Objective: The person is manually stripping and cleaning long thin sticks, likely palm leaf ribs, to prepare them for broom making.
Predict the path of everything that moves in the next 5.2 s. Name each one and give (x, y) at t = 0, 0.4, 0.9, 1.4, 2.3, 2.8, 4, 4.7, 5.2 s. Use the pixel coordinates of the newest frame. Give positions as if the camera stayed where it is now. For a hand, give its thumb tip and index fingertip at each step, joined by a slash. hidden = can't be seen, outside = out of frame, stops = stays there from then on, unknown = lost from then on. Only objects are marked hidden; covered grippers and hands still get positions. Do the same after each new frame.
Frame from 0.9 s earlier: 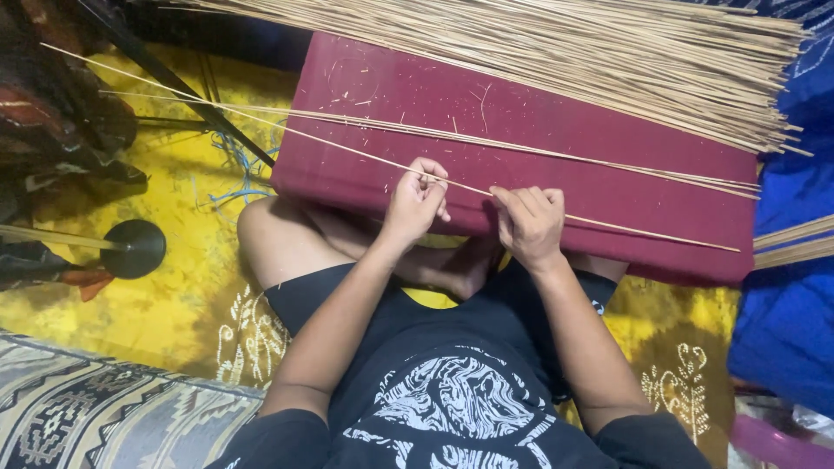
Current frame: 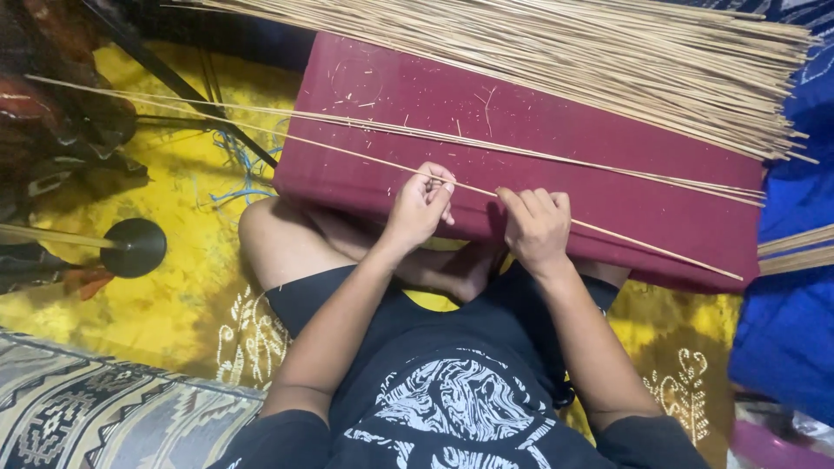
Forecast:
long thin palm rib stick: (388, 163) (404, 163) (409, 176) (442, 190) (452, 195) (480, 201) (468, 194) (395, 163) (394, 164)
left hand: (449, 187)/(453, 180) (404, 156)/(419, 154) (368, 149)/(388, 164) (387, 161)/(407, 172) (341, 155)/(358, 158) (328, 147)/(348, 150) (221, 80)/(245, 81) (399, 155)/(420, 168) (341, 140)/(362, 144)
right hand: (517, 197)/(496, 191) (533, 198)/(514, 190) (536, 205)/(513, 205) (507, 204)/(490, 199) (503, 208)/(489, 202) (510, 203)/(489, 203) (524, 201)/(500, 190) (522, 208)/(496, 200) (535, 206)/(517, 199)

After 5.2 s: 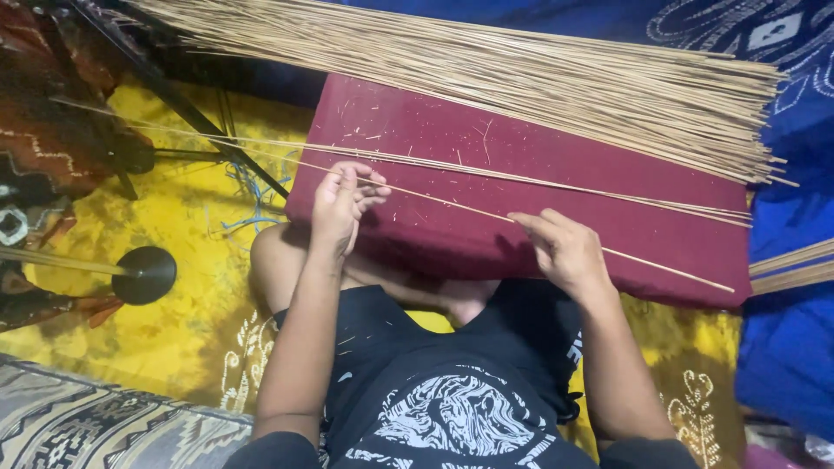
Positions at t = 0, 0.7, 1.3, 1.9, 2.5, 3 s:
long thin palm rib stick: (395, 189) (352, 182) (317, 169) (286, 162) (255, 147) (234, 164)
left hand: (344, 167)/(364, 170) (394, 188)/(413, 195) (346, 172)/(363, 180) (372, 185)/(395, 188) (403, 192)/(424, 201) (387, 190)/(408, 198)
right hand: (530, 229)/(513, 223) (528, 240)/(511, 233) (534, 246)/(521, 240) (533, 236)/(521, 227) (526, 246)/(513, 237) (541, 239)/(533, 228)

